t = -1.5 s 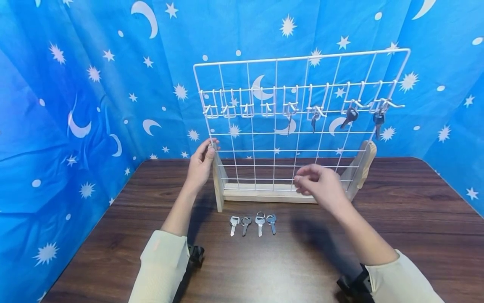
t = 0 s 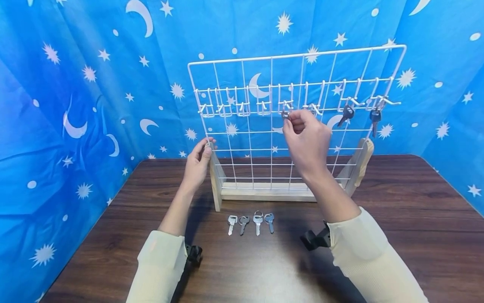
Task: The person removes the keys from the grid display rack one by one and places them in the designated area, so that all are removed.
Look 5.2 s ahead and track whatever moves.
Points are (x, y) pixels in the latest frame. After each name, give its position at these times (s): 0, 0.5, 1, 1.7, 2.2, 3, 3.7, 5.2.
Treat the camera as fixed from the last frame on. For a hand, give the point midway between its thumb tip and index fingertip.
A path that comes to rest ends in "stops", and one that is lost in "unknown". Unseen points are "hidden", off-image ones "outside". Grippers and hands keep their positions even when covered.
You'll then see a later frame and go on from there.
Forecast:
silver key with ring: (286, 117) (288, 121) (292, 120) (295, 114) (293, 134) (288, 168) (291, 182) (280, 218)
right hand: (290, 118) (293, 122) (297, 119) (301, 113) (301, 131) (295, 168) (298, 181) (283, 215)

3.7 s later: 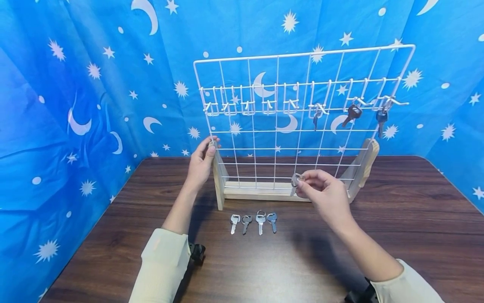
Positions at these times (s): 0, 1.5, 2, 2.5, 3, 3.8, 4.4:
silver key with ring: (295, 182) (283, 218) (284, 220) stops
right hand: (302, 181) (286, 215) (287, 217) (289, 217) (290, 215) (311, 150) (318, 121)

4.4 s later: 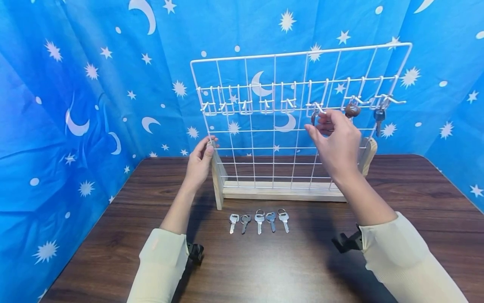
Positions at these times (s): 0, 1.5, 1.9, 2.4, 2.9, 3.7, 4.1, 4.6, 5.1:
square-headed silver key with ring: (313, 119) (318, 118) (322, 122) (329, 121) (332, 114) (317, 134) (314, 149) (310, 166) (304, 179)
right hand: (316, 120) (324, 119) (330, 123) (336, 122) (339, 115) (326, 134) (322, 150) (316, 167) (310, 179)

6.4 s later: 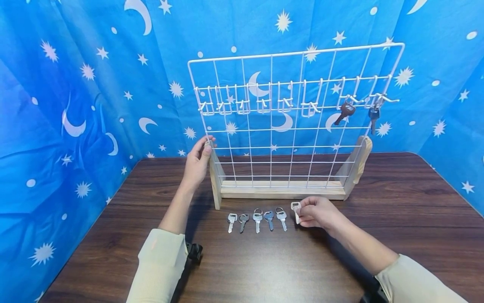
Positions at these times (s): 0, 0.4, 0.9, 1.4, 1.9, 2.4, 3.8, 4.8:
right hand: (300, 210) (300, 214) (299, 215) (300, 217) (300, 217) (309, 200) (349, 114) (353, 117)

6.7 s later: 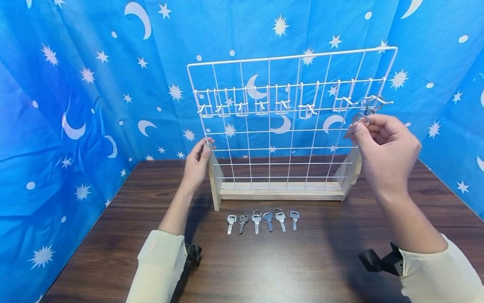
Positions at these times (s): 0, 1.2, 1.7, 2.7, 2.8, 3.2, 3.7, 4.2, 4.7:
round-headed metal key with ring: (357, 124) (323, 171) (316, 190) (307, 217) (307, 217) (307, 219) stops
right hand: (360, 121) (327, 169) (319, 187) (311, 217) (311, 217) (312, 219) (313, 220) (314, 219) (334, 179)

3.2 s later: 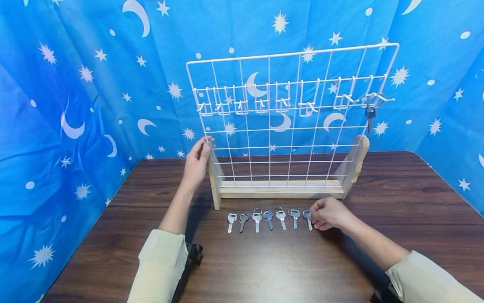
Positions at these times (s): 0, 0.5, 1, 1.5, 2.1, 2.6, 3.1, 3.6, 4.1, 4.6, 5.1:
dark metal key with ring: (371, 115) (371, 115) (371, 115) (371, 115) (371, 115) (368, 114) (376, 119) (386, 122) (399, 117) (408, 106) (402, 115)
right hand: (312, 218) (314, 218) (314, 217) (335, 177) (375, 121) (374, 115) (381, 119) (392, 123) (405, 115) (414, 104) (407, 114)

